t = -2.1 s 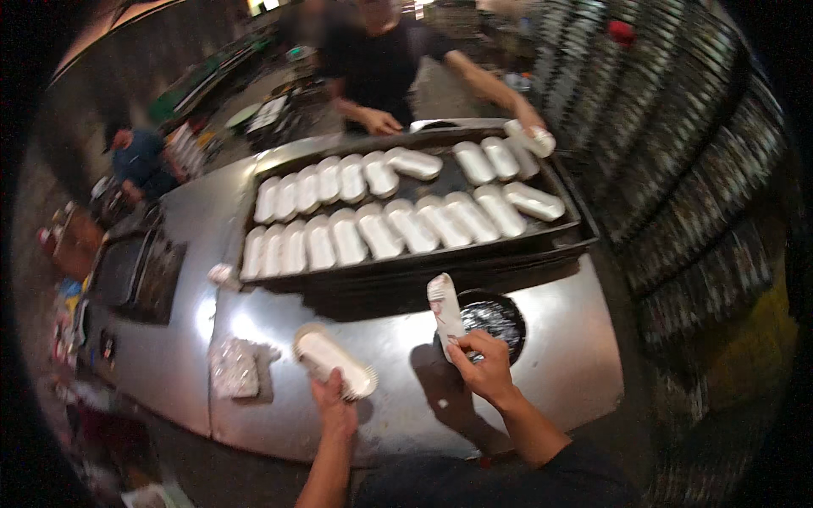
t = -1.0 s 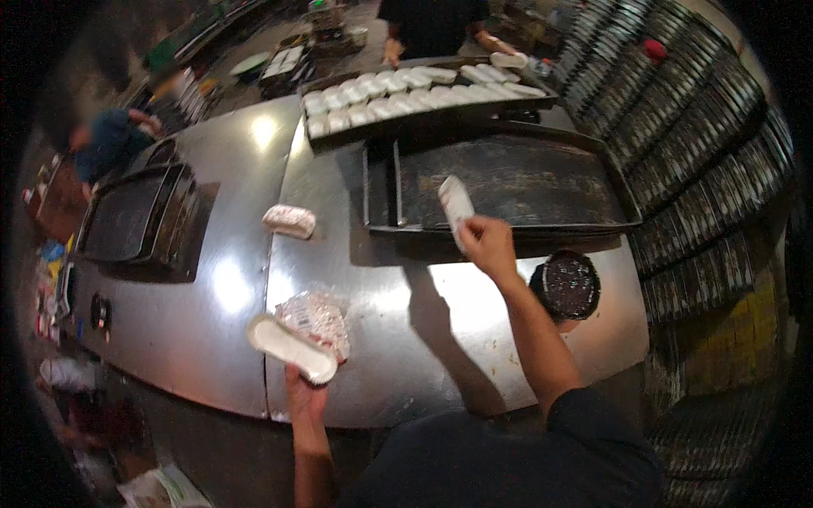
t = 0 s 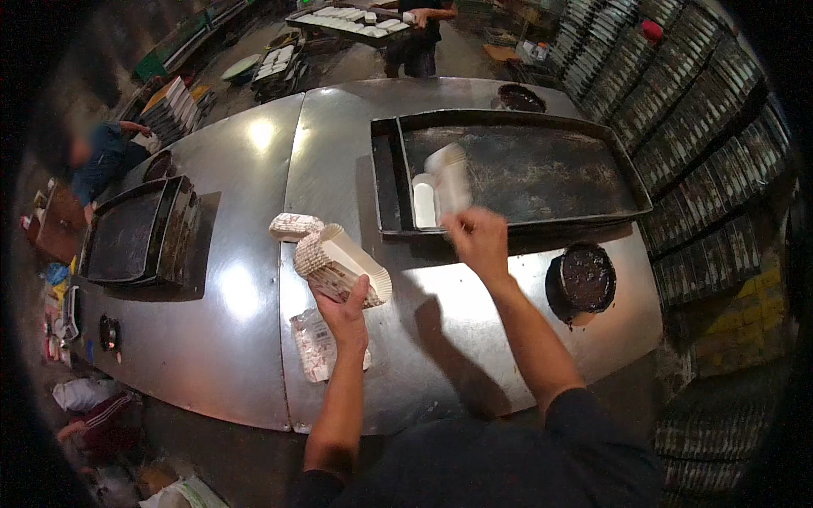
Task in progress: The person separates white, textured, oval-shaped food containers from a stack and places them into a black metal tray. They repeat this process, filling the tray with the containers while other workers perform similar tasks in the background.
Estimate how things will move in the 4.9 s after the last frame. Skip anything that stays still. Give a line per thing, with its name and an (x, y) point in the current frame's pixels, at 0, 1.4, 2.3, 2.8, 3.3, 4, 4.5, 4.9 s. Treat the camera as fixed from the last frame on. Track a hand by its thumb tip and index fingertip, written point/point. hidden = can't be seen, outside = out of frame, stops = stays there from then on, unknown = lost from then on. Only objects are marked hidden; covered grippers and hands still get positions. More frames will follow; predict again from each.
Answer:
stack of white oval paper containers: (342, 267) (373, 261) (486, 255) (492, 262) (493, 252) (546, 227) (546, 223) (540, 211)
white oval paper container: (450, 182) (461, 200) stops
white oval paper container: hidden hidden hidden hidden (536, 229) (564, 197) stops
left hand: (366, 279)/(325, 261) (401, 281)/(359, 259) (517, 276)/(471, 253) (518, 272)/(475, 257) (520, 262)/(476, 247) (569, 247)/(531, 223) (567, 241)/(529, 218) (560, 225)/(520, 204)
right hand: (440, 222)/(450, 228) (431, 280)/(432, 265) (509, 293)/(503, 289) (541, 195)/(545, 195) (553, 256)/(552, 261) (571, 256)/(565, 254) (578, 238)/(570, 232) (609, 200)/(607, 207)

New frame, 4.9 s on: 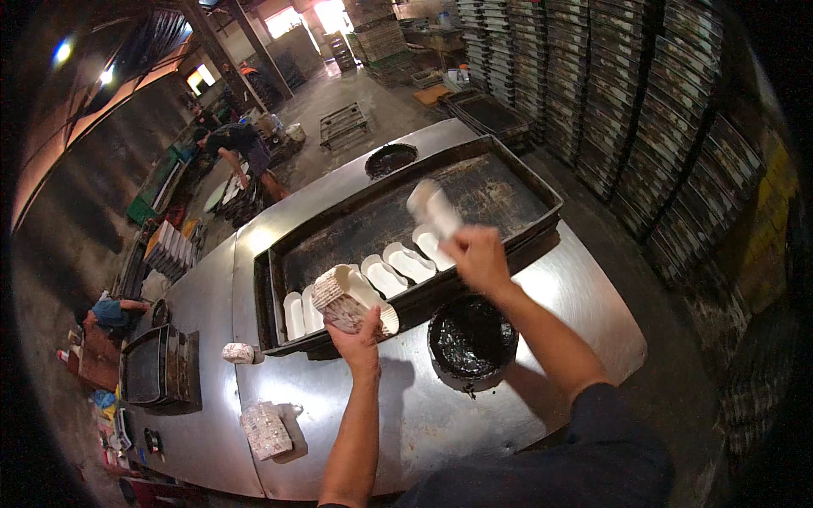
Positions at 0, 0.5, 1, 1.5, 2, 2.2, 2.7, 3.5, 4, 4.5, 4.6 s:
stack of white oval paper containers: (353, 301) (391, 279) (387, 286) (390, 288) (409, 272) (405, 269) (413, 288) (356, 320) (334, 356) (345, 340) (355, 323)
white oval paper container: (434, 211) (457, 238) stops
white oval paper container: hidden hidden hidden (461, 222) (500, 213) stops
white oval paper container: hidden hidden hidden hidden hidden hidden hidden hidden (454, 176) (472, 168) (472, 168)
left hand: (374, 308)/(337, 300) (424, 295)/(381, 280) (415, 296)/(375, 290) (422, 293)/(385, 288) (443, 284)/(400, 273) (440, 279)/(397, 270) (447, 299)/(399, 289) (383, 326)/(342, 324) (345, 364)/(328, 355) (370, 345)/(332, 338) (384, 334)/(340, 326)
right hand: (443, 246)/(454, 252) (423, 312)/(421, 309) (473, 228)/(481, 226) (471, 257)/(481, 260) (447, 302)/(442, 293) (457, 307)/(456, 297) (449, 316)/(444, 312) (420, 306)/(413, 293) (461, 204)/(466, 207) (401, 349)/(390, 330) (401, 351)/(393, 338)

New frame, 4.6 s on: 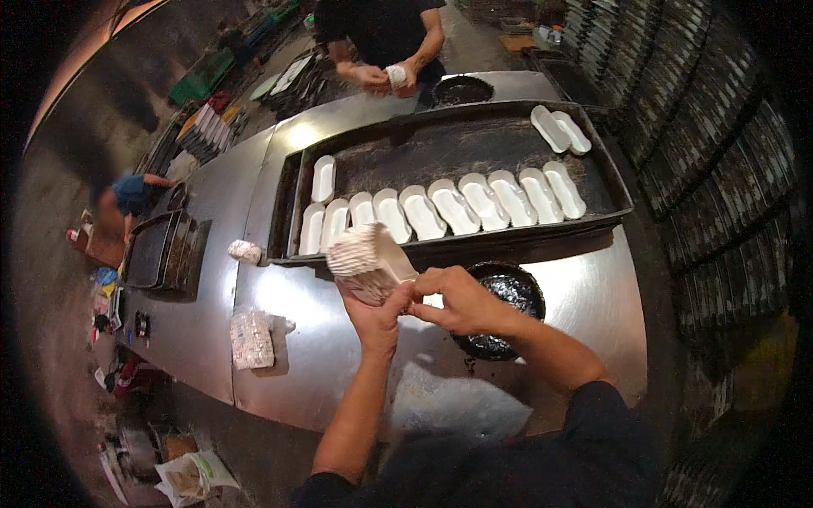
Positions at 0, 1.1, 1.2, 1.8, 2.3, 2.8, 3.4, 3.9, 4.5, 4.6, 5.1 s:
stack of white oval paper containers: (371, 264) (315, 335) (336, 300) (374, 258) (327, 316) (366, 305) (314, 348) (248, 353) (234, 355) (234, 360) outside
white oval paper container: (572, 132) (557, 120) (568, 131) stops
white oval paper container: hidden hidden hidden hidden hidden hidden (332, 349) (274, 355) (206, 358) (194, 345) hidden
left hand: (401, 286)/(354, 262) (329, 342)/(298, 328) (357, 310)/(324, 297) (406, 271)/(355, 257) (345, 322)/(307, 309) (400, 326)/(353, 303) (327, 359)/(314, 334) (237, 362)/(256, 341) (223, 364)/(247, 342) (232, 372)/(245, 357) outside
right hand: (413, 310)/(409, 292) (548, 128)/(557, 126) (519, 138)/(520, 136) (418, 291)/(421, 282) (475, 141)/(486, 140) (397, 345)/(408, 336) (358, 376)/(366, 367) (294, 381)/(300, 373) (245, 391)/(240, 384) (240, 386)/(230, 381) (315, 365)/(319, 359)

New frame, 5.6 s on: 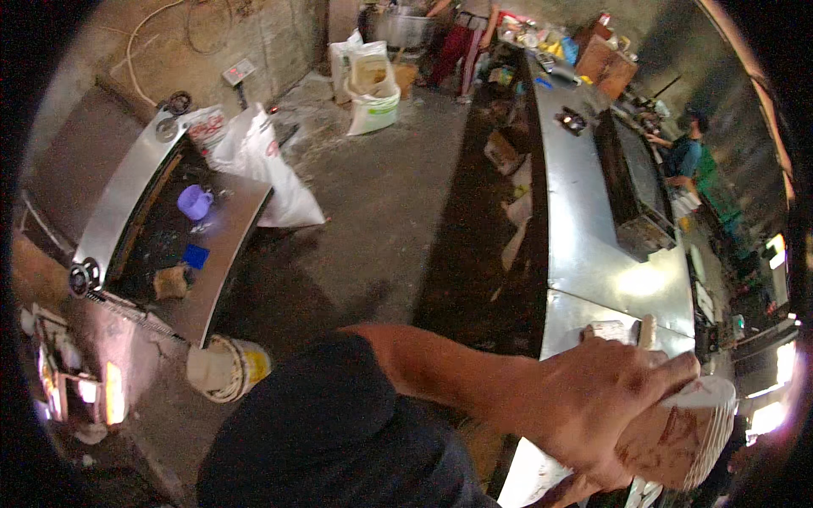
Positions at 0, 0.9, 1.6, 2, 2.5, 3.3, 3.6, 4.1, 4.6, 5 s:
stack of white oval paper containers: (677, 432) (586, 355) (650, 371) (633, 356) (623, 343) (644, 361) (647, 390) (639, 407) (639, 409) (644, 429)
white oval paper container: hidden (661, 422) (658, 398) (658, 398) (655, 400) stops
white oval paper container: hidden hidden hidden hidden hidden hidden hidden hidden (658, 474) (641, 464)
left hand: (607, 469)/(678, 365) (593, 352)/(583, 353) (644, 385)/(651, 369) (633, 364)/(632, 351) (624, 350)/(624, 337) (641, 373)/(644, 356) (642, 400)/(649, 382) (636, 420)/(641, 398) (636, 421)/(642, 399) (633, 445)/(646, 425)
right hand: (611, 432)/(612, 426) (654, 428)/(650, 429) (636, 384)/(631, 388) (648, 418)/(642, 429) (641, 403)/(637, 406) (647, 394)/(648, 393) (628, 411)/(626, 414) (637, 439)/(637, 435) (649, 469)/(641, 475) (627, 448)/(622, 447)

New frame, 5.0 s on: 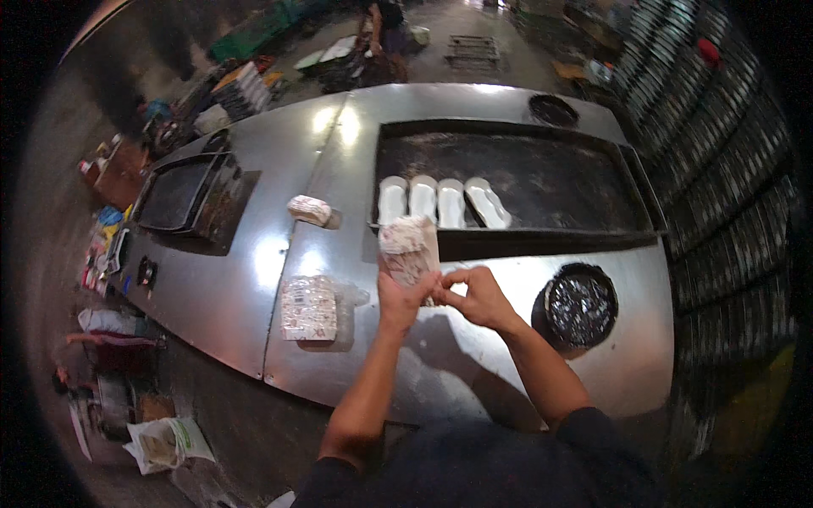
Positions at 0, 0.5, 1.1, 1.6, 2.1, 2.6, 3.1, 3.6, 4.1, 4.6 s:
stack of white oval paper containers: (410, 254) (419, 256) (453, 247) (496, 235) (492, 240) (499, 235) (546, 232) (520, 237) (522, 230) (558, 227)
white oval paper container: hidden (508, 196) (530, 200) stops
white oval paper container: hidden hidden (556, 173) (548, 206) stops
white oval paper container: hidden hidden hidden hidden hidden (614, 174) (596, 207) stops
white oval paper container: hidden hidden hidden hidden hidden hidden hidden hidden (625, 183) (633, 209)
left hand: (435, 274)/(407, 245) (435, 265)/(406, 243) (471, 250)/(443, 232) (515, 253)/(483, 225) (513, 256)/(480, 231) (519, 248)/(489, 223) (564, 255)/(536, 223) (542, 257)/(512, 232) (541, 247)/(512, 222) (576, 254)/(549, 223)
right hand: (435, 294)/(436, 293) (510, 208)/(519, 211) (552, 200)/(555, 203) (524, 268)/(522, 265) (558, 231)/(556, 230) (604, 195)/(604, 198) (560, 274)/(554, 270) (595, 216)/(594, 223) (617, 211)/(622, 219) (576, 269)/(568, 264)

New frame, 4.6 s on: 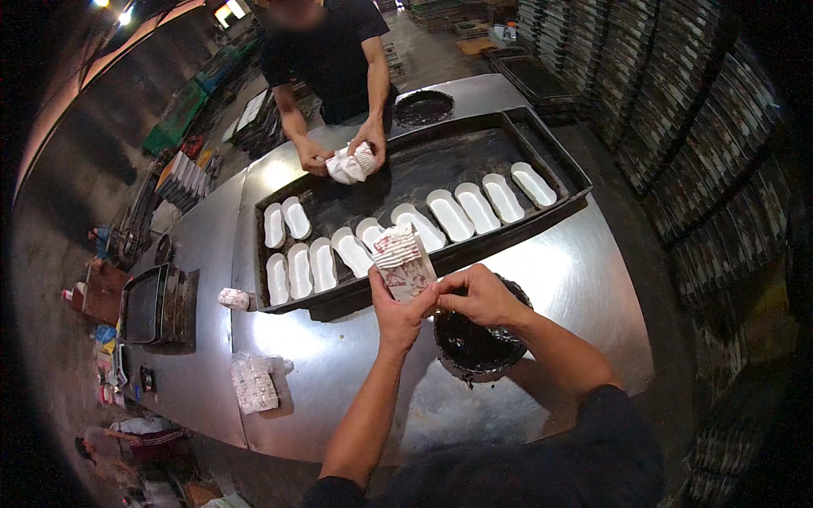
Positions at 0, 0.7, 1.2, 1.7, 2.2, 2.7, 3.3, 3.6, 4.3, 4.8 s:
stack of white oval paper containers: (404, 263) (360, 297) (350, 293) (360, 289) (357, 296) (367, 276) (342, 298) (364, 296) (302, 391) (280, 392)
white oval paper container: hidden hidden (419, 183) (475, 147) stops
white oval paper container: hidden hidden hidden hidden (468, 136) (456, 151) stops
white oval paper container: hidden hidden hidden hidden hidden hidden hidden hidden (400, 368) (330, 381)
left hand: (434, 285)/(397, 260) (380, 304)/(351, 291) (371, 299)/(341, 287) (384, 298)/(351, 283) (376, 303)/(347, 289) (395, 290)/(359, 273) (365, 301)/(337, 295) (390, 314)/(355, 292) (294, 397)/(306, 377) (272, 395)/(289, 381)
right hand: (439, 302)/(433, 296) (448, 197)/(451, 197) (446, 216)/(453, 217) (400, 296)/(399, 292) (461, 161)/(471, 162) (398, 306)/(398, 302) (410, 210)/(416, 212) (392, 334)/(401, 326) (412, 400)/(422, 397) (346, 412)/(348, 412)

